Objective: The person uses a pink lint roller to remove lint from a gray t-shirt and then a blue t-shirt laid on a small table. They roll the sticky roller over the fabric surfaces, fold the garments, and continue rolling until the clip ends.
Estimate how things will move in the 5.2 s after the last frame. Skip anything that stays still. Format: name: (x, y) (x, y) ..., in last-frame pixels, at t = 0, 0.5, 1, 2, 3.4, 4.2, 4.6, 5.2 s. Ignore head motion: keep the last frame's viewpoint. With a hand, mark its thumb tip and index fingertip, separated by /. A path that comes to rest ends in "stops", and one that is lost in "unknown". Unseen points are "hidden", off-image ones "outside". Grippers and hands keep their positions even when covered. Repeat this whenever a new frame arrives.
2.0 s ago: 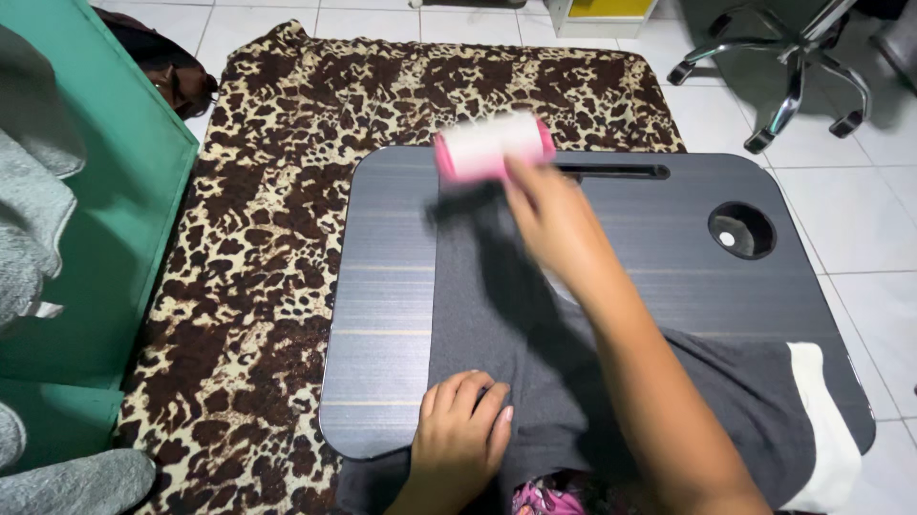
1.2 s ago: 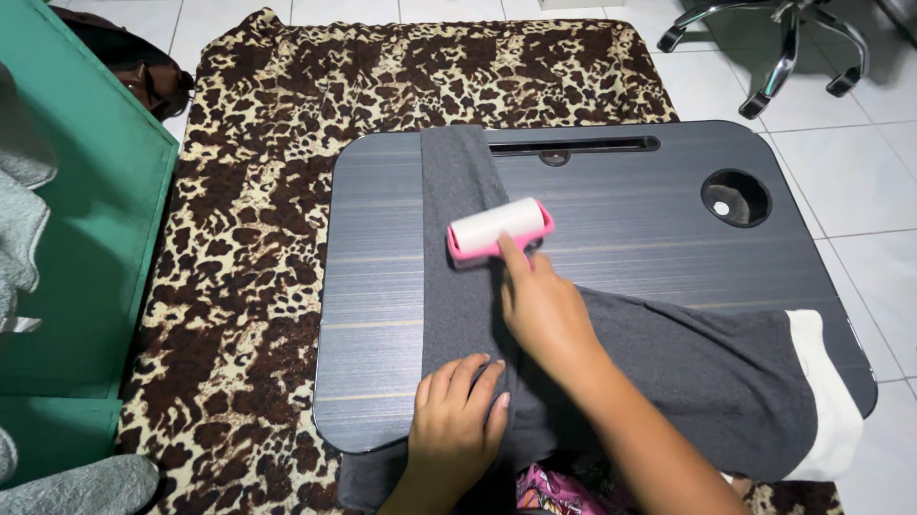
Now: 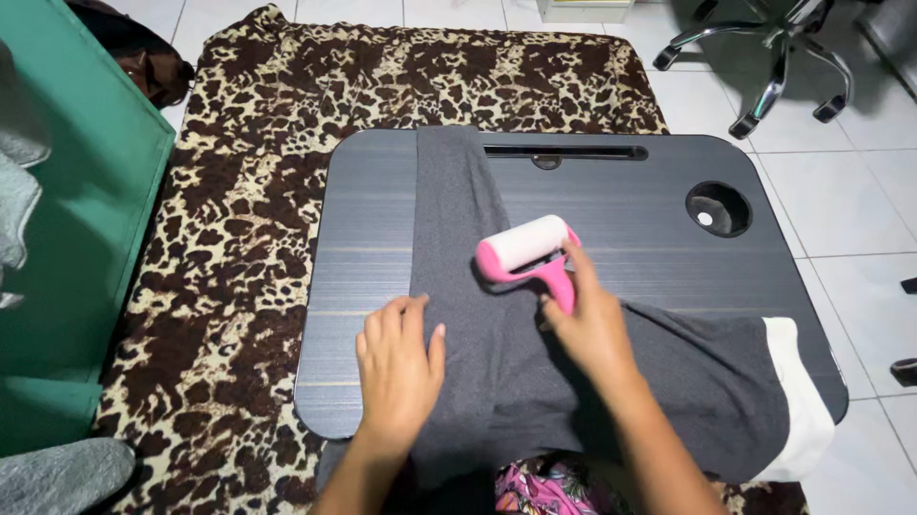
pink lint roller: (533, 257) (532, 292) (549, 325) (447, 183) (478, 181) (529, 292) (544, 380) (570, 285)
gray shirt with white trim: (552, 375) (551, 388) (549, 405) (525, 377) (531, 383) (534, 406) (510, 432) (512, 402)
left hand: (437, 331)/(420, 299) (440, 381)/(444, 355) (515, 430)/(502, 390) (525, 421)/(525, 403) (488, 389)/(475, 354) (452, 338)/(440, 307) (454, 452)/(446, 422) (442, 150)/(415, 146)
right hand: (545, 300)/(568, 239) (546, 340)/(562, 276) (573, 383)/(578, 325) (458, 217)/(457, 186) (487, 202)/(486, 178) (537, 335)/(557, 319) (568, 431)/(581, 406) (571, 326)/(577, 318)

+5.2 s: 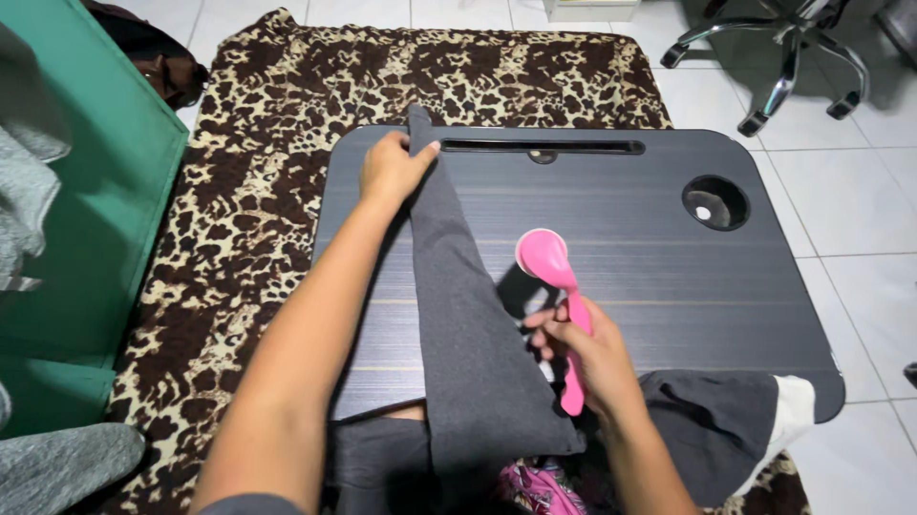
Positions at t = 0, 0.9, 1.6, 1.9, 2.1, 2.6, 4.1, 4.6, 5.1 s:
pink lint roller: (555, 283) (550, 228) (633, 226) (577, 284) (514, 348) (456, 228) (490, 181) (495, 103) (509, 316)
gray shirt with white trim: (502, 401) (493, 359) (489, 379) (483, 354) (467, 359) (472, 359) (473, 337) (481, 342) (471, 291)
left hand: (435, 151)/(410, 148) (417, 50)/(468, 57) (422, 147)/(387, 123) (508, 444)/(529, 381) (501, 423)/(516, 402) (496, 432)/(512, 412) (483, 411)/(481, 391) (498, 444)/(493, 436) (505, 400)/(516, 375)
right hand: (555, 324)/(561, 316) (537, 276)/(539, 251) (596, 253)/(609, 247) (582, 343)/(592, 300) (543, 406)/(541, 336) (471, 274)/(467, 230) (493, 204)/(493, 181) (513, 116)/(514, 97) (527, 375)/(520, 327)

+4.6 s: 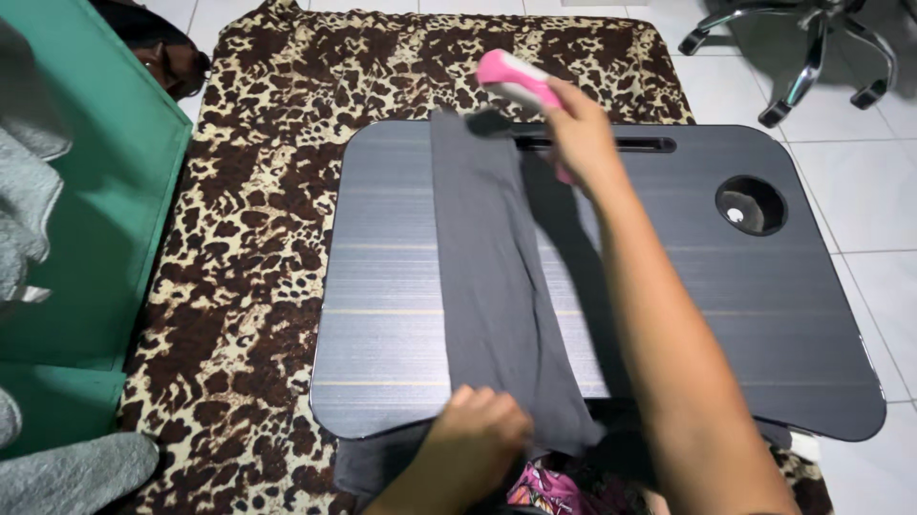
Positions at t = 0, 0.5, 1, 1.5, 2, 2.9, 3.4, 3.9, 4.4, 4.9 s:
pink lint roller: (524, 89) (546, 320) (502, 229) (466, 145) (550, 218) (508, 199) (495, 123) (547, 325) (485, 235) (435, 155)
gray shirt with white trim: (509, 343) (500, 291) (501, 326) (504, 325) (531, 339) (504, 323) (509, 318) (481, 298) (492, 320) (495, 312)
left hand: (528, 449)/(523, 440) (538, 405)/(549, 380) (541, 417)/(546, 402) (542, 417)/(546, 398) (525, 365)/(520, 309) (552, 409)/(539, 344) (553, 412)/(543, 346) (581, 438)/(586, 381) (584, 447)/(592, 383) (576, 439)/(569, 406)
right hand: (545, 103)/(543, 81) (566, 384)/(557, 333) (512, 271)/(509, 234) (471, 169)/(472, 149) (570, 265)/(570, 221) (515, 243)/(515, 205) (514, 154)/(517, 129) (587, 382)/(581, 328) (509, 275)/(509, 240) (453, 165)/(457, 157)

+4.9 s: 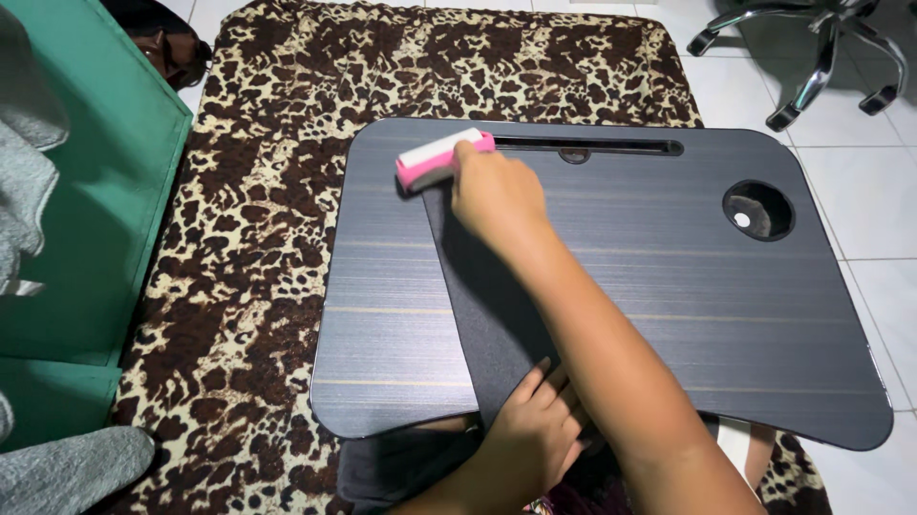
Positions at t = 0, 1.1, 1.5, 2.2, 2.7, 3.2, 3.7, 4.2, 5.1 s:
pink lint roller: (446, 162) (532, 298) (487, 213) (465, 144) (557, 362) (493, 265) (426, 185) (513, 235) (510, 225)
gray shirt with white trim: (502, 322) (509, 346) (511, 333) (517, 332) (498, 308) (496, 329) (507, 324) (515, 329) (512, 321)
left hand: (580, 454)/(575, 420) (601, 457)/(609, 413) (600, 462)/(605, 400) (599, 463)/(608, 398) (598, 461)/(606, 402) (598, 452)/(610, 401) (600, 448)/(603, 398) (599, 451)/(610, 387) (605, 451)/(614, 380)
right hand: (464, 172)/(467, 164) (566, 359)/(557, 302) (508, 232)/(508, 214) (484, 177)/(486, 138) (604, 427)/(587, 369) (525, 311)/(517, 267) (448, 201)/(445, 182) (561, 290)/(555, 247) (539, 269)/(526, 232)

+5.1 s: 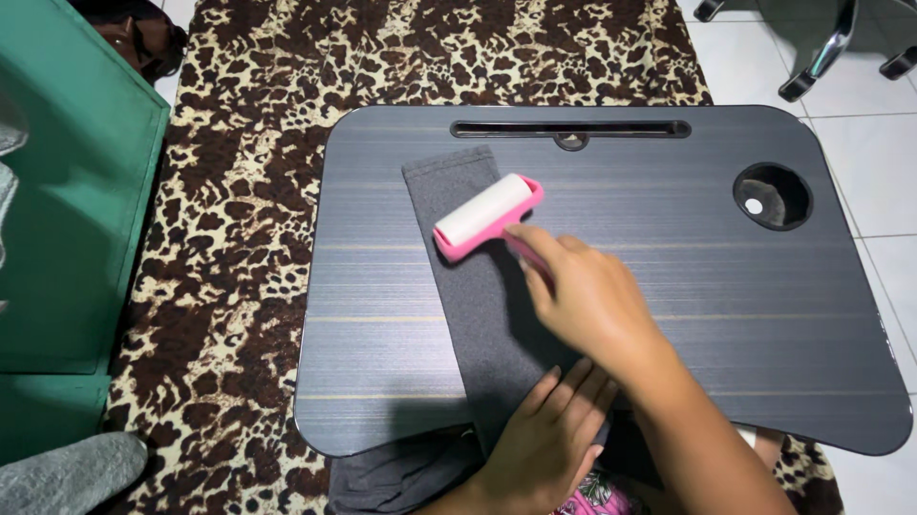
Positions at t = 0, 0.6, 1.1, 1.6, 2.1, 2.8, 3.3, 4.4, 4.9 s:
pink lint roller: (493, 223) (425, 139) (713, 226) (735, 263) (735, 263) (680, 198) (716, 185) (654, 202) (623, 207)
gray shirt with white trim: (502, 322) (509, 327) (538, 380) (546, 421) (472, 322) (475, 276) (468, 294) (207, 227) outside
left hand: (601, 458)/(610, 384) (598, 460)/(607, 400) (569, 490)/(546, 464) (528, 480)/(516, 477) (278, 158)/(324, 161) (366, 210)/(322, 147) (376, 234)/(357, 194) (18, 92)/outside (112, 292)/(116, 243)
right hand: (527, 269)/(512, 229) (458, 177)/(448, 140) (722, 278)/(745, 255) (674, 437)/(705, 402) (638, 397)/(646, 376) (674, 275)/(695, 199) (790, 252)/(797, 192) (664, 255)/(655, 254) (632, 259)/(630, 257)

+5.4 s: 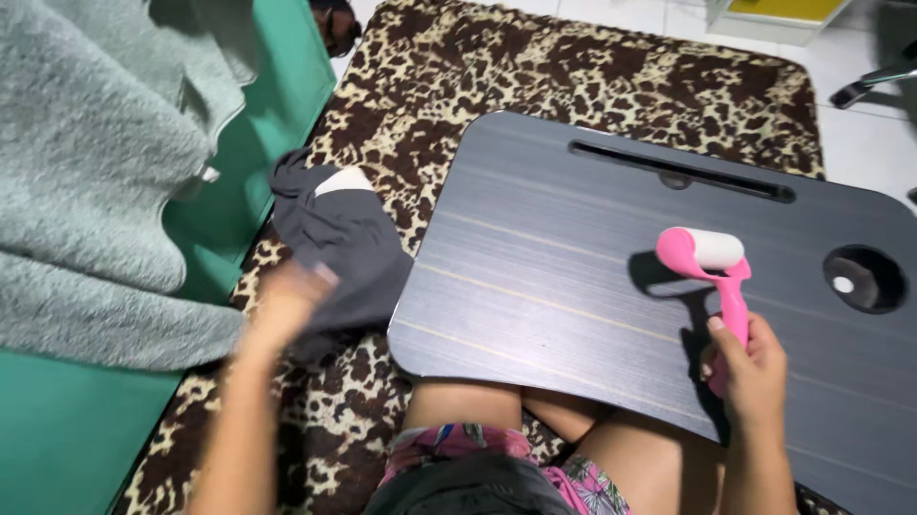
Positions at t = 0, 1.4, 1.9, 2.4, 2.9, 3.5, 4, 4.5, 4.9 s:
pink lint roller: (715, 273) (755, 319) (833, 343) stops
blue t-shirt with cartoon print: hidden hidden outside outside outside (729, 332) (671, 255) (638, 257) (587, 275)
left hand: (325, 286)/(310, 284) (660, 385)/(666, 371) outside outside outside (659, 323)/(668, 308) (559, 250)/(549, 247) (537, 267)/(530, 234) (500, 250)/(489, 204)
right hand: (714, 323)/(716, 321) (747, 377)/(774, 359) outside outside outside (721, 341)/(734, 331) (761, 308)/(786, 288) (734, 337)/(790, 284) (795, 394)/(814, 381)

